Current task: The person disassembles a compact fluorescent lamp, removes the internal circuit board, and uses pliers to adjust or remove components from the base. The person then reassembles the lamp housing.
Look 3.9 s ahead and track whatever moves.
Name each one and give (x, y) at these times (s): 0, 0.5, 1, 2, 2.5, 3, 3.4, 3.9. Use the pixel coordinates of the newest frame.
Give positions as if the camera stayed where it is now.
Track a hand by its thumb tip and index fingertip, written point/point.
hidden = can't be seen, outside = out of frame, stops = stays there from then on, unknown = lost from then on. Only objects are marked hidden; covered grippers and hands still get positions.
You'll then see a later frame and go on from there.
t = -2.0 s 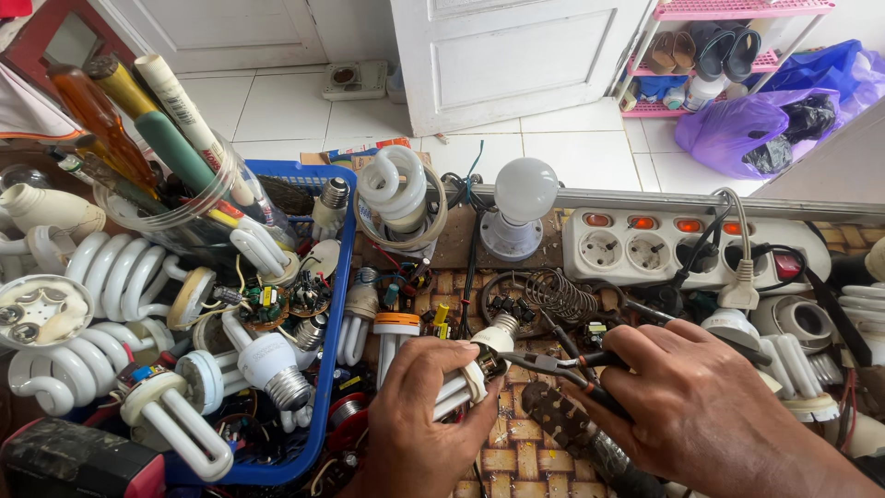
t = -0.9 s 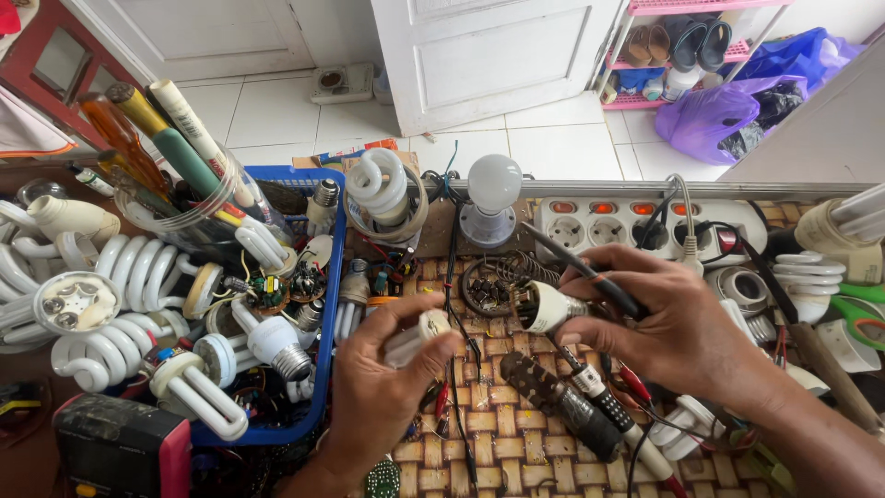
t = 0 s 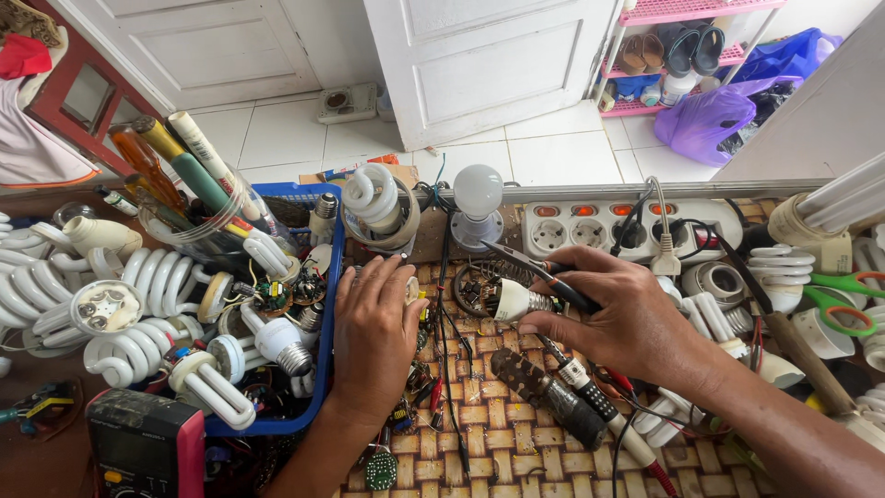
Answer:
black-handled needle-nose pliers: (548, 278) (543, 289) (553, 292) (529, 291) (518, 296) (514, 351) (490, 367) (460, 385)
lamp screw base with circuit board: (516, 300) (509, 325) (502, 331) (491, 333) (491, 337) (449, 323) (441, 323) (467, 336)
left hand: (422, 302)/(411, 268) (503, 360)/(484, 301) (485, 362)/(471, 313) (480, 365)/(458, 321) (487, 368)/(469, 320) (462, 332)/(443, 304) (455, 335)/(439, 305) (461, 345)/(456, 316)
right hand: (529, 330)/(534, 291) (529, 340)/(513, 313) (528, 365)/(519, 308) (515, 347)/(501, 318) (509, 352)/(496, 322) (516, 382)/(545, 380) (503, 421)/(506, 373) (485, 361)/(478, 316)

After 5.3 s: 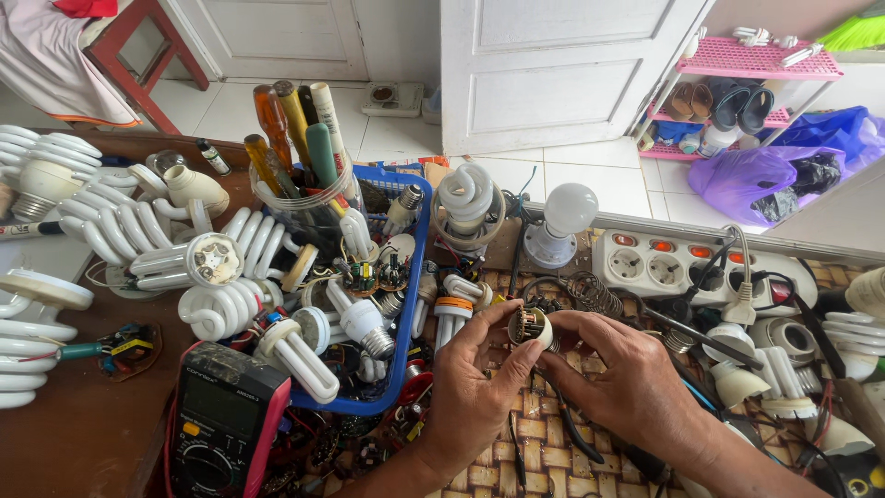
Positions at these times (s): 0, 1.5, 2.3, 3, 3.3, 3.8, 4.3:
lamp screw base with circuit board: (531, 328) (381, 274) (388, 277) (414, 280) (476, 314) (542, 333) (540, 304)
U-shaped fluorescent tube with white collar: (357, 237) (357, 237) (370, 226) (434, 209) (524, 248) (585, 303) (592, 307)
left hand: (538, 344)/(523, 303) (371, 289)/(365, 260) (386, 292)/(370, 260) (407, 293)/(398, 258) (463, 312)/(480, 287) (579, 344)/(572, 305) (563, 329)/(551, 283)
right hand: (542, 363)/(550, 324) (384, 234)/(379, 227) (370, 214)/(380, 210) (466, 187)/(443, 180) (565, 228)/(540, 205) (635, 289)/(604, 269) (635, 302)/(611, 274)

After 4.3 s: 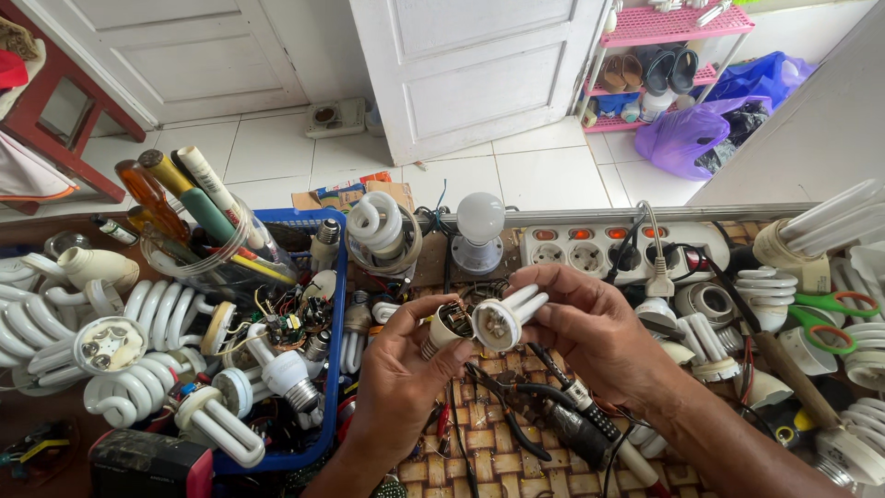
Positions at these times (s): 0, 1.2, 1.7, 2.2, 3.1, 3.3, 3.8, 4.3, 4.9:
lamp screw base with circuit board: (447, 326) (427, 320) (501, 335) (518, 305) (499, 327) (496, 331) (493, 331) (489, 329) (489, 338)
U-shaped fluorescent tube with white collar: (507, 315) (445, 384) (467, 417) (461, 373) (457, 356) (457, 350) (460, 351) (442, 355) (442, 364)
left hand: (469, 349)/(457, 303) (412, 315)/(448, 313) (472, 383)/(493, 341) (485, 365)/(478, 324) (502, 376)/(481, 314) (498, 369)/(473, 312) (497, 370)/(470, 315) (487, 364)/(465, 322) (483, 371)/(460, 329)
right hand: (535, 308)/(513, 283) (462, 416)/(462, 375) (514, 324)/(495, 305) (531, 293)/(517, 275) (516, 326)/(506, 307) (512, 331)/(502, 314) (515, 329)/(495, 310) (521, 324)/(497, 305) (516, 327)/(495, 315)

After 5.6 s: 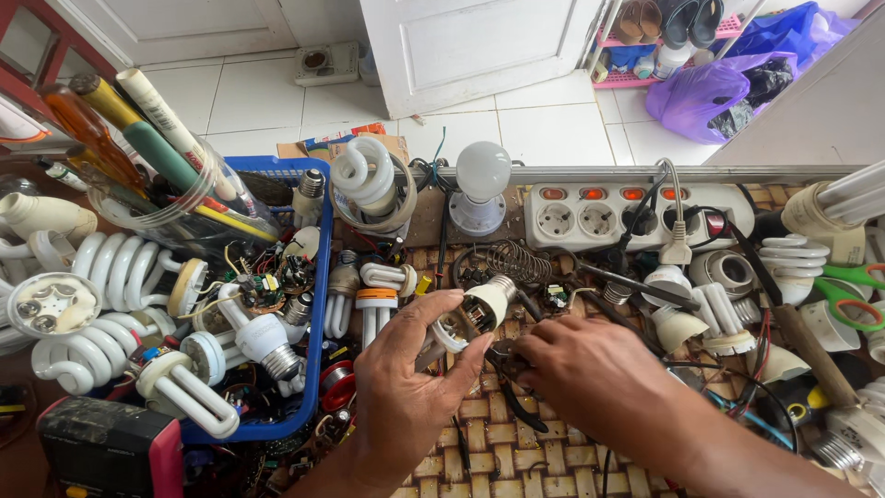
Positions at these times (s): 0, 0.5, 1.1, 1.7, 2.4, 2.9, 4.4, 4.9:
black-handled needle-nose pliers: (507, 383) (532, 401) (522, 439) (560, 325) (540, 304) (521, 318) (508, 338) (506, 334)
lamp screw base with circuit board: (485, 304) (469, 299) (485, 336) (482, 313) stops
U-shaped fluorescent tube with white collar: (441, 338) (436, 331) (454, 346) (453, 324) (455, 320) (457, 331) (443, 341) (441, 342)
left hand: (485, 339)/(457, 298) (474, 328)/(444, 294) (482, 360)/(469, 318) (480, 350)/(470, 292) (481, 344)/(473, 288) (485, 346)/(485, 302) (459, 331)/(459, 332) (452, 330)/(458, 332)
right hand: (517, 381)/(526, 358) (547, 382)/(539, 383) (541, 438)/(553, 441) (615, 333)/(559, 353) (537, 317)/(558, 319) (525, 334)/(532, 326) (513, 347)/(535, 355) (510, 349)/(529, 352)

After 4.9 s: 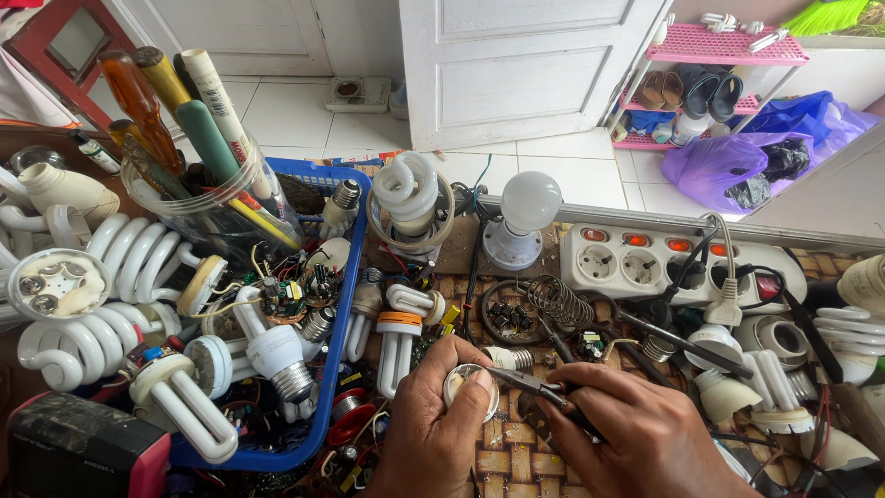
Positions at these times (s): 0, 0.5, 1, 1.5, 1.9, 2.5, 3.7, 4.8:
black-handled needle-nose pliers: (550, 390) (561, 376) (549, 393) (555, 395) (549, 392) (557, 396) (556, 392) (682, 360)
U-shaped fluorescent tube with white collar: (469, 390) (466, 389) (473, 395) (475, 401) (473, 403) (475, 404) (470, 403) (489, 424)
left hand: (482, 377)/(488, 381) (478, 376)/(489, 381) (487, 381)/(488, 388) (492, 374)/(488, 396) (492, 377)/(488, 396) (496, 377)/(490, 396) (489, 382)/(492, 395) (528, 412)/(519, 429)
right hand: (547, 408)/(568, 414) (555, 395)/(572, 398) (544, 408)/(564, 417) (551, 404)/(574, 416) (547, 407)/(569, 416) (557, 408)/(576, 422) (557, 411)/(572, 416) (661, 354)/(644, 389)

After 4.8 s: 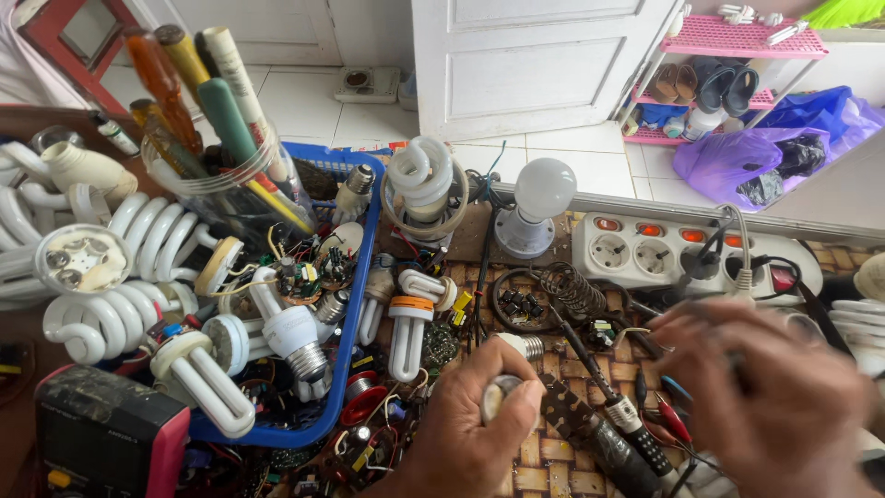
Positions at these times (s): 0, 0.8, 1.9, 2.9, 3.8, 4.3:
black-handled needle-nose pliers: (698, 339) (570, 377) stops
left hand: (541, 389)/(532, 406) (494, 373)/(515, 382) (505, 372)/(505, 377) (512, 383)/(527, 388) (516, 385)/(530, 394) (510, 374)/(524, 384)
right hand: (678, 333)/(659, 368) (572, 399)/(579, 389) (568, 390)/(589, 394) (575, 387)/(600, 393) (576, 388)/(603, 393) (568, 391)/(584, 395)

